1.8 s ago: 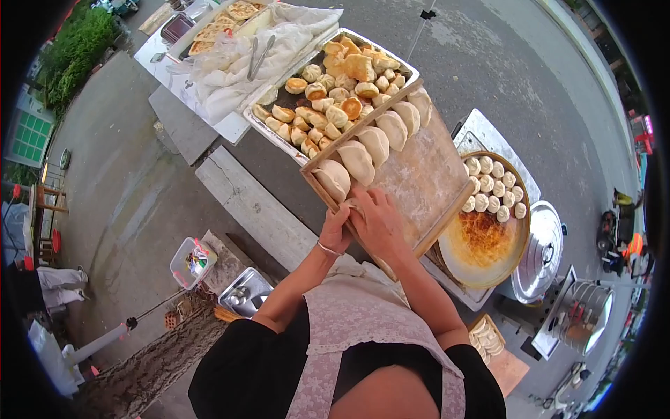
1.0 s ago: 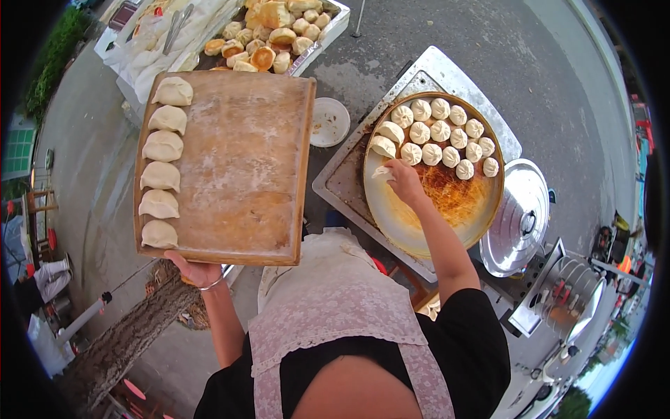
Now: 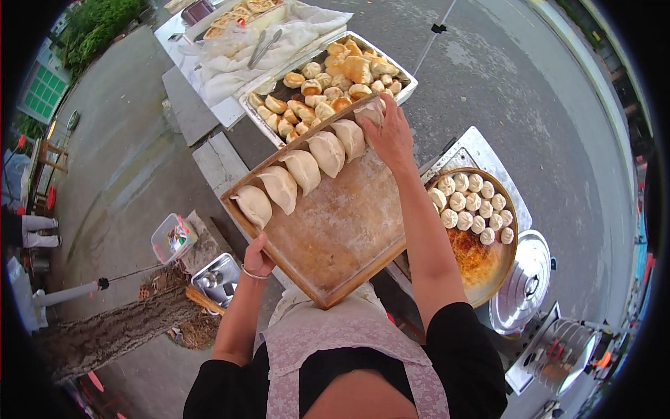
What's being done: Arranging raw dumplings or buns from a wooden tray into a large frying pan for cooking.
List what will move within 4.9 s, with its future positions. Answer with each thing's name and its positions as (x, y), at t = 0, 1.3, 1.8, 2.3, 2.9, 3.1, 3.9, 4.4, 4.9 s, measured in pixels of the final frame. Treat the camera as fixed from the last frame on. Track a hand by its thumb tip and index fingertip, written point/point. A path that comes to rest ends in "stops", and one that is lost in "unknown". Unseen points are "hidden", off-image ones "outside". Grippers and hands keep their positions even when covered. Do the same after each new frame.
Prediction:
large wooden tray: (325, 204) (305, 206) (318, 206) (338, 208) (316, 197) (321, 198) (351, 212) (324, 195) (332, 209)
raw crescent dumpling: (371, 113) (421, 244) stops
raw crescent dumpling: (349, 137) (349, 137) (349, 137) (417, 154) (428, 260) (423, 255) (426, 259) stops
raw crescent dumpling: (327, 153) (327, 153) (327, 153) (327, 153) (327, 153) (327, 153) (412, 175) (441, 274) (430, 276)
left hand: (261, 234)/(277, 223) (225, 251)/(230, 233) (241, 239)/(251, 225) (267, 230)/(279, 220) (233, 227)/(239, 212) (238, 228)/(247, 214) (288, 222)/(298, 211) (238, 228)/(250, 214) (251, 241)/(260, 224)
right hand: (366, 122)/(383, 101) (423, 249)/(420, 240) (427, 201)/(427, 192) (418, 145)/(406, 135) (425, 265)/(423, 256) (424, 262)/(419, 253) (416, 166)/(405, 156) (434, 281)/(434, 266) (428, 279)/(422, 271)

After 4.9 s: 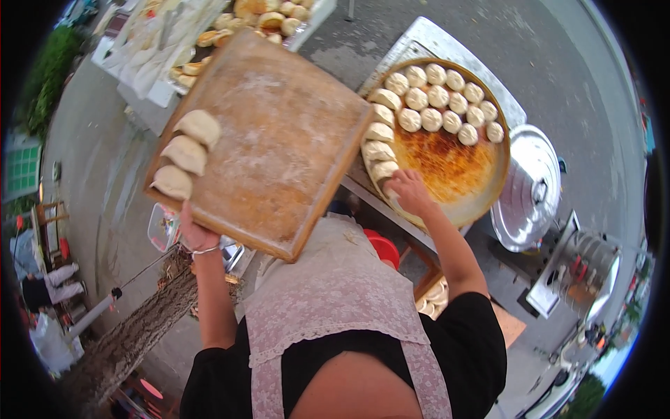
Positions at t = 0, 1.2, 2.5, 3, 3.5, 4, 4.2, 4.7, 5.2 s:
large wooden tray: (260, 145) (272, 128) (314, 116) (278, 114) (303, 118) (354, 131) (340, 121) (294, 111) (306, 110)
raw crescent dumpling: (199, 128) (414, 205) stops
raw crescent dumpling: (185, 154) (185, 154) (412, 144) (424, 211) (426, 210) stops
raw crescent dumpling: (173, 182) (173, 182) (173, 182) (173, 182) (173, 182) (290, 142) (409, 149) (448, 214) (449, 211)
left hand: (185, 203)/(195, 185) (194, 181)/(205, 165) (229, 166)/(243, 150) (202, 170)/(211, 153) (235, 168)/(246, 154) (303, 177)/(305, 154) (269, 166)/(277, 154) (225, 161)/(228, 144) (236, 158)/(239, 140)
right hand: (400, 195)/(390, 188) (421, 206)/(413, 198) (402, 151)/(407, 121) (428, 211)/(423, 210) (423, 190)/(417, 180) (298, 131)/(300, 107) (412, 141)/(395, 113) (446, 213)/(439, 208) (425, 211)/(431, 198)

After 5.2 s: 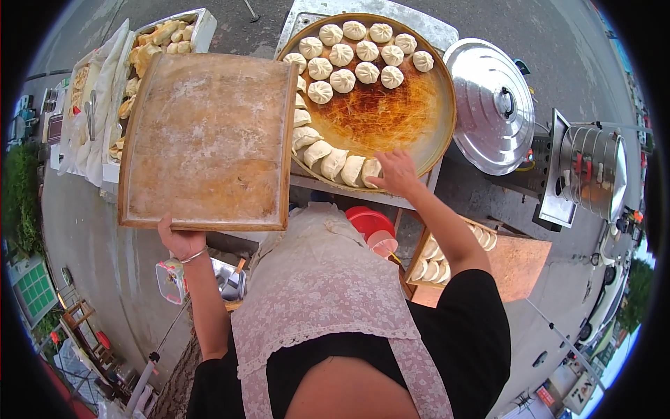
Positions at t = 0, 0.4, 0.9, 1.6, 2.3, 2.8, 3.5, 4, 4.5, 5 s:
large wooden tray: (207, 141) (214, 139) (214, 139) (198, 140) (426, 214) (485, 315) (462, 328) (447, 312) (453, 275) (453, 275)
dark wooden tray: (445, 255) (445, 255) (445, 255) (445, 255) (445, 255) (448, 246) (451, 250) (425, 246) (350, 216) (240, 203)
left hand: (166, 214)/(167, 196) (170, 212)/(172, 194) (170, 211)/(172, 192) (160, 190)/(165, 171) (316, 195)/(344, 185) (417, 221)/(409, 216) (418, 230)/(418, 227) (349, 199)/(358, 197) (255, 198)/(272, 189) (167, 228)/(182, 207)
right hand: (378, 175)/(379, 159) (387, 170)/(392, 150) (389, 172)/(392, 153) (336, 153)/(341, 144) (371, 272)/(368, 264) (453, 320)/(450, 319) (426, 338)/(424, 336) (403, 313)/(401, 311) (396, 262)/(386, 247) (342, 226)/(331, 221)

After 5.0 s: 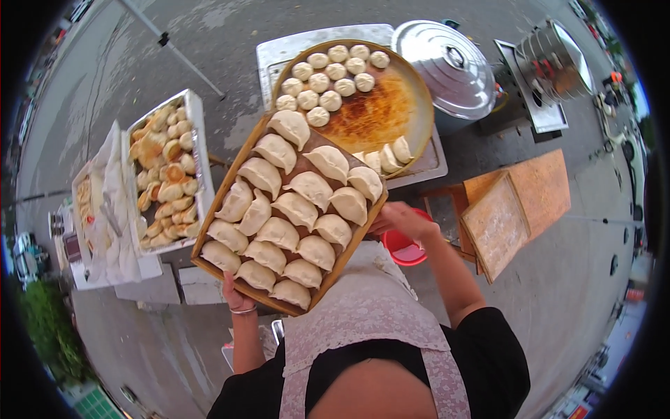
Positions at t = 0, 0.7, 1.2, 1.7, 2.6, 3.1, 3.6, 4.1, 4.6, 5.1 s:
dark wooden tray: (291, 215) (291, 203) (291, 195) (290, 205) (279, 199) (285, 196) (288, 195) stops
raw crescent dumpling: (328, 161) (309, 156) (403, 108) (395, 86) (390, 73) stops
raw crescent dumpling: (365, 182) (365, 182) (365, 182) (365, 182) (354, 160) (406, 98) (400, 89) stops
raw crescent dumpling: (350, 204) (350, 204) (350, 204) (350, 204) (350, 204) (350, 204) (350, 204) (350, 204) (365, 172) (410, 119)
right hand: (384, 202)/(373, 208) (309, 163)/(306, 145) (398, 107)/(404, 102) (393, 83)/(403, 83) (349, 150)/(344, 140) (413, 94)/(414, 96) (396, 86)/(394, 79) (354, 130)/(348, 120) (364, 151)/(359, 137) (418, 106)/(421, 111)

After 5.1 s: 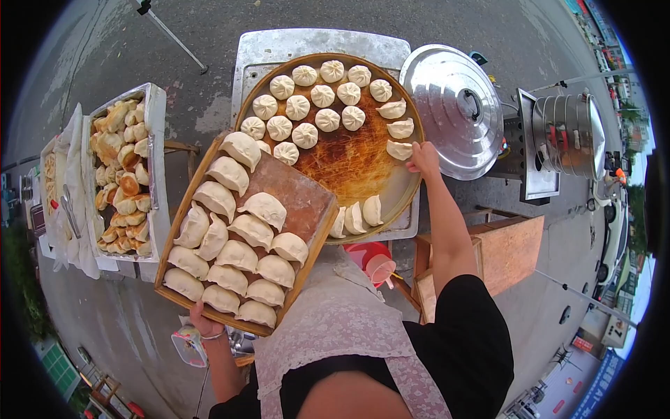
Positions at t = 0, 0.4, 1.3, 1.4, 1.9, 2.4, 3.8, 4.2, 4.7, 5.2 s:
raw crescent dumpling: (264, 209) (264, 209) (344, 183) (372, 172) (391, 169) (392, 163) (400, 159) stops
raw crescent dumpling: (251, 230) (251, 230) (251, 230) (251, 230) (251, 230) (251, 230) (384, 182) (388, 181) stops
raw crescent dumpling: (242, 149) (242, 149) (242, 149) (242, 149) (242, 149) (242, 149) (242, 149) (242, 149) (247, 141) (377, 164)
right hand: (413, 147)/(414, 152) (406, 156)/(405, 142) (347, 184)/(346, 173) (372, 175)/(375, 165) (400, 174)/(404, 161) (388, 172)/(389, 157) (391, 189)/(395, 177) (392, 185)/(398, 172) (252, 148)/(266, 122) (377, 164)/(372, 144)

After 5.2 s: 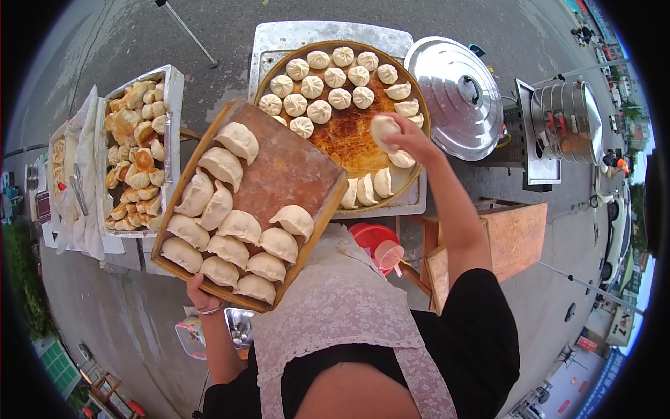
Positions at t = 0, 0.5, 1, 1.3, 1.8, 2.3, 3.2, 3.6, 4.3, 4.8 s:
dark wooden tray: (249, 205) (249, 206) (249, 210) (249, 206) (250, 210) (249, 214) (243, 216) (243, 216) (240, 216) (238, 219)
raw crescent dumpling: (350, 193) (350, 193) (350, 193) (350, 193) (350, 193) (350, 193) (350, 193) (350, 193) (350, 193) (360, 171)
raw crescent dumpling: (366, 190) (366, 190) (366, 190) (366, 190) (366, 190) (366, 190) (366, 190) (366, 190) (372, 177) hidden
raw crescent dumpling: (401, 158) (401, 158) (401, 158) (397, 155) (403, 158) (403, 158) (406, 150) stops
raw crescent dumpling: (384, 132) (392, 174) (391, 167) (399, 144) stops
left hand: (199, 276)/(200, 251) (201, 281)/(198, 258) (202, 283)/(200, 259) (202, 282)/(200, 258) (207, 291)/(202, 267) (209, 294)/(205, 271) stops
right hand: (384, 138)/(378, 120) (397, 180)/(391, 180) (403, 181)/(398, 180) (403, 165)/(406, 155) (406, 111)/(406, 102) (412, 130)/(414, 125) (403, 172)/(407, 161) (405, 169)/(408, 155) (373, 189)/(374, 168) (370, 184)/(359, 179)

